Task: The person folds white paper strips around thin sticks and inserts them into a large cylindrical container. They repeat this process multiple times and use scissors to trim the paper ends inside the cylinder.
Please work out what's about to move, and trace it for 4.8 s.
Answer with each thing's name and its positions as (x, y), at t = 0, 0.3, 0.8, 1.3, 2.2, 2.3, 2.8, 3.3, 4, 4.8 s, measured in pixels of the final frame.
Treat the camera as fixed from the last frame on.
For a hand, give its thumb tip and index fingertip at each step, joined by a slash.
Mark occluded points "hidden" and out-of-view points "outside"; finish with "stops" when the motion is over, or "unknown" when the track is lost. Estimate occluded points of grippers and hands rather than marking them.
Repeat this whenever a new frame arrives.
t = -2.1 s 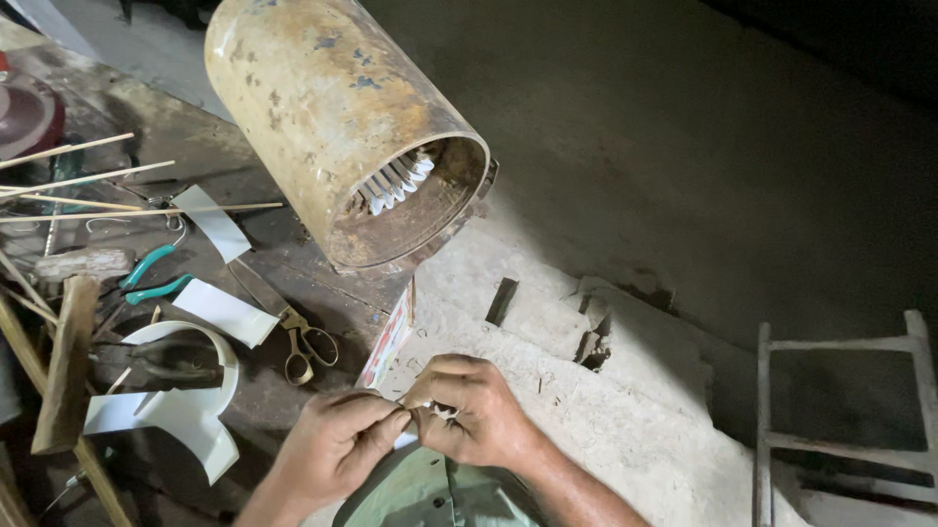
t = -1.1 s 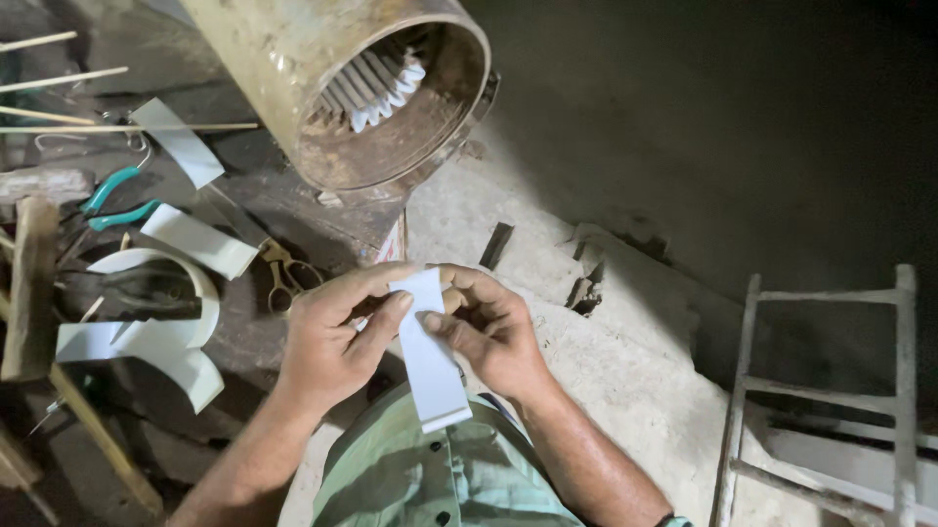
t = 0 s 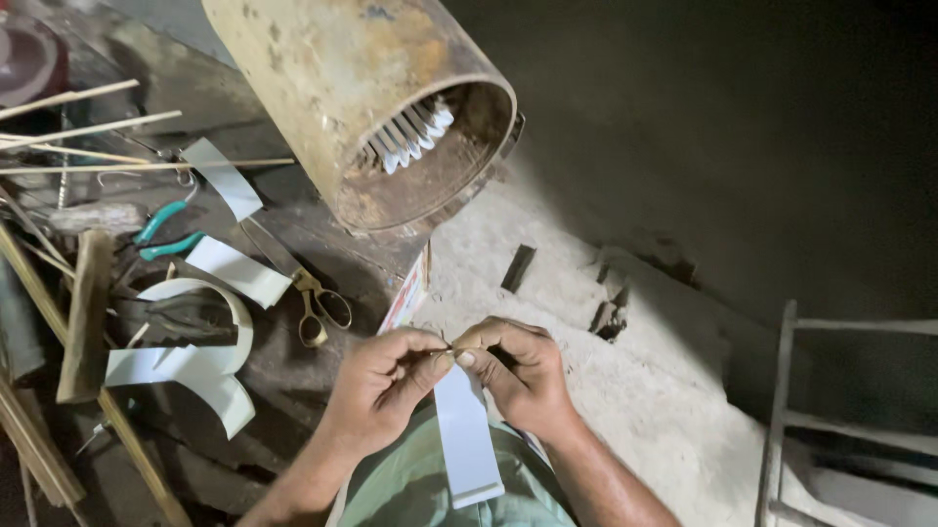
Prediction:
white paper strip: (466, 433) (452, 435) (434, 427) (430, 419) (472, 346) (470, 354) (410, 342) (414, 222) (405, 239) hidden
left hand: (443, 362)/(443, 356) (436, 372)/(432, 377) (417, 365)/(414, 370) (435, 402)/(424, 396) (449, 350)/(441, 326) (450, 359)/(450, 345) (392, 334)/(393, 329) (367, 291)/(380, 279) (363, 327)/(378, 310) (390, 347)/(402, 333)
right hand: (460, 353)/(458, 351) (452, 366)/(449, 358) (447, 363)/(437, 346) (447, 398)/(442, 384) (471, 333)/(460, 324) (480, 342)/(462, 331) (425, 377)/(412, 325) (414, 228)/(415, 214) (390, 201)/(389, 183) (396, 203)/(397, 161)

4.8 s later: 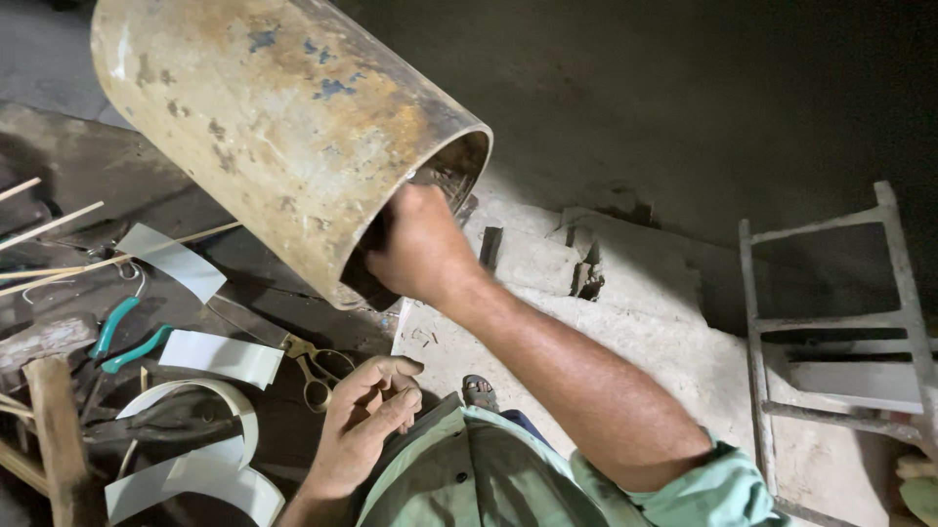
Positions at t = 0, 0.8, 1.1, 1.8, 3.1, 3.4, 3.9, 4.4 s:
white paper strip: hidden hidden hidden (375, 239) (355, 228) hidden hidden hidden
left hand: (411, 395)/(417, 376) (419, 401)/(424, 384) (414, 402)/(418, 390) (426, 406)/(426, 389) (366, 416)/(365, 390) (302, 388)/(293, 372) (289, 385)/(246, 362) (227, 278)/(201, 274)
right hand: (377, 249)/(368, 206) (392, 277)/(401, 262) (365, 260)/(376, 254) (384, 261)/(394, 258) (368, 239)/(368, 228) (360, 235)/(370, 221) (431, 290)/(440, 291) (417, 382)/(426, 374)

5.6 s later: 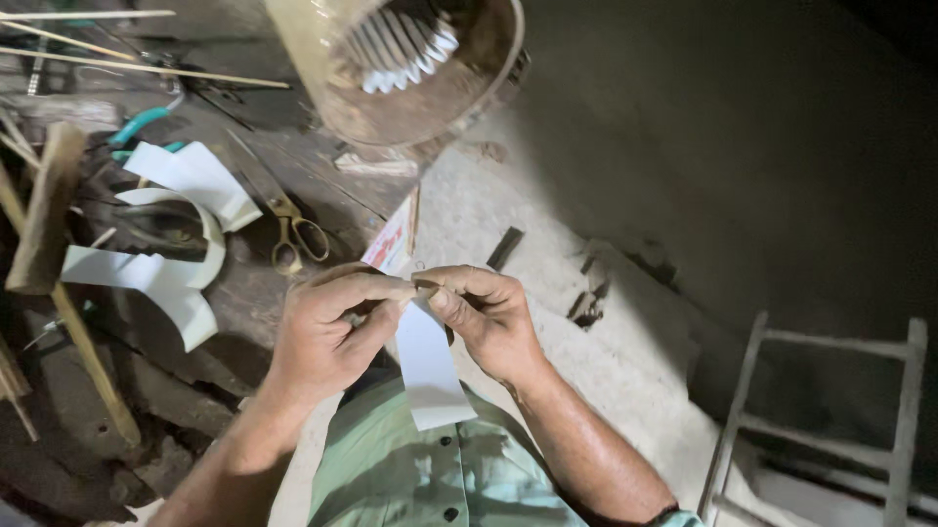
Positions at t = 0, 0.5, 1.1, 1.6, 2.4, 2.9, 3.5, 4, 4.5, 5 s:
white paper strip: (428, 359) (477, 395) (462, 388) (406, 358) (354, 308) (355, 265) (388, 278) (371, 324) (372, 340) (373, 336)
left hand: (399, 298)/(406, 286) (453, 325)/(454, 306) (437, 322)/(433, 325) (406, 279)/(393, 278) (359, 304)/(358, 308) (352, 265)/(342, 264) (364, 249)/(350, 185) (358, 256)/(369, 240) (359, 260)/(365, 249) (373, 281)/(377, 252)
right hand: (433, 298)/(420, 280) (475, 315)/(470, 306) (458, 317)/(449, 312) (434, 282)/(432, 268) (362, 297)/(364, 285) (383, 265)/(385, 255) (390, 255)/(405, 216) (395, 263)/(393, 249) (395, 276)/(389, 263) (401, 275)/(399, 259)

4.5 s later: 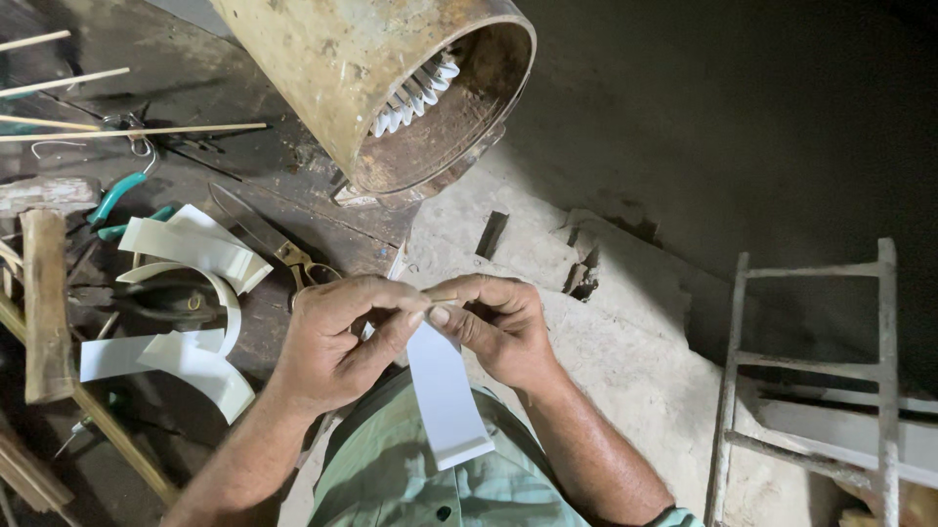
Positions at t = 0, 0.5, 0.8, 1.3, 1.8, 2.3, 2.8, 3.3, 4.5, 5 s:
white paper strip: (444, 392) (445, 389) (450, 391) (439, 392) (405, 422) (448, 385) (408, 302) (430, 305) (419, 222) (406, 216)
left hand: (410, 312)/(414, 301) (428, 331)/(424, 300) (428, 316)/(425, 302) (428, 315)/(423, 317) (438, 335)/(431, 345) (434, 355)/(426, 364) (391, 319)/(392, 317) (414, 308)/(419, 303) (213, 68)/(191, 43) (208, 109)/(196, 81)
right hand: (440, 316)/(431, 304) (448, 316)/(442, 300) (445, 311)/(443, 306) (447, 311)/(443, 306) (459, 351)/(442, 332) (444, 358)/(446, 342) (473, 301)/(473, 276) (438, 332)/(433, 293) (395, 164)/(386, 149) (420, 196)/(417, 135)

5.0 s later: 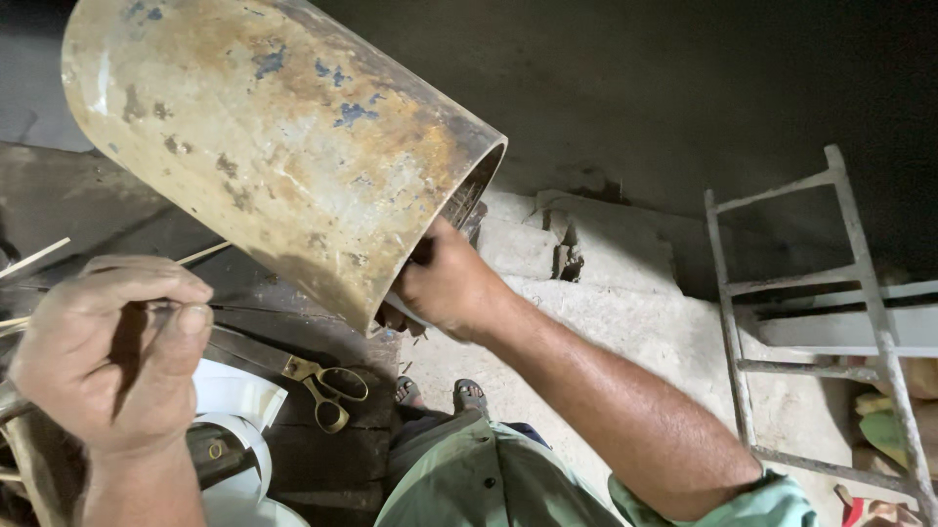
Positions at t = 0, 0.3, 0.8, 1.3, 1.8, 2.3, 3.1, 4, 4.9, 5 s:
white paper strip: (406, 306) (438, 325) (414, 305) (387, 282) (363, 267) (359, 261) (351, 259) (340, 254) stops
left hand: (193, 304)/(170, 278) (182, 257)/(176, 252) (267, 343)/(256, 338) (295, 356)/(282, 347) (340, 369)/(326, 359) (346, 394)/(338, 382) (379, 392)/(372, 383) (182, 336)/(191, 337) (35, 153)/(52, 147) (75, 129)/(90, 119)
right hand: (415, 284)/(392, 222) (391, 279)/(372, 217) (402, 287)/(390, 251) (400, 328)/(410, 291) (379, 298)/(375, 286) (388, 298)/(370, 282) (354, 278)/(370, 263) (354, 273)/(367, 267) (358, 272)/(367, 261) (357, 275)/(367, 259)

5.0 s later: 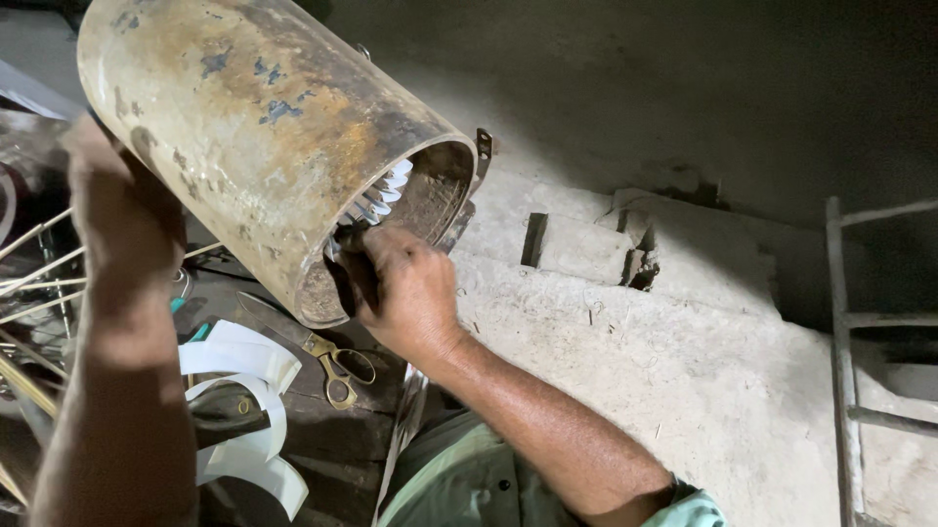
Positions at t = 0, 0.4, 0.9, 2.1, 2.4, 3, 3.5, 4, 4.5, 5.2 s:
brass-handled scissors: (318, 347) (318, 347) (318, 347) (386, 342) (480, 396) (439, 366) (425, 374) (414, 379) (401, 386) (416, 388)
left hand: (115, 123)/(134, 114) (112, 135)/(181, 84) (147, 126)/(159, 121) (344, 366)/(330, 354) (365, 358)/(370, 353) (401, 314)/(417, 340) (386, 320)/(405, 352) (378, 315)/(389, 354) (370, 320)/(384, 355) (364, 312)/(376, 344)
right hand: (350, 266)/(360, 251) (339, 260)/(360, 251) (359, 270)/(372, 265) (402, 369)/(412, 335) (486, 443)/(471, 382) (489, 383)/(419, 410) (478, 386)/(408, 422) (459, 397)/(387, 420) (430, 418)/(376, 405) (460, 409)/(388, 430)

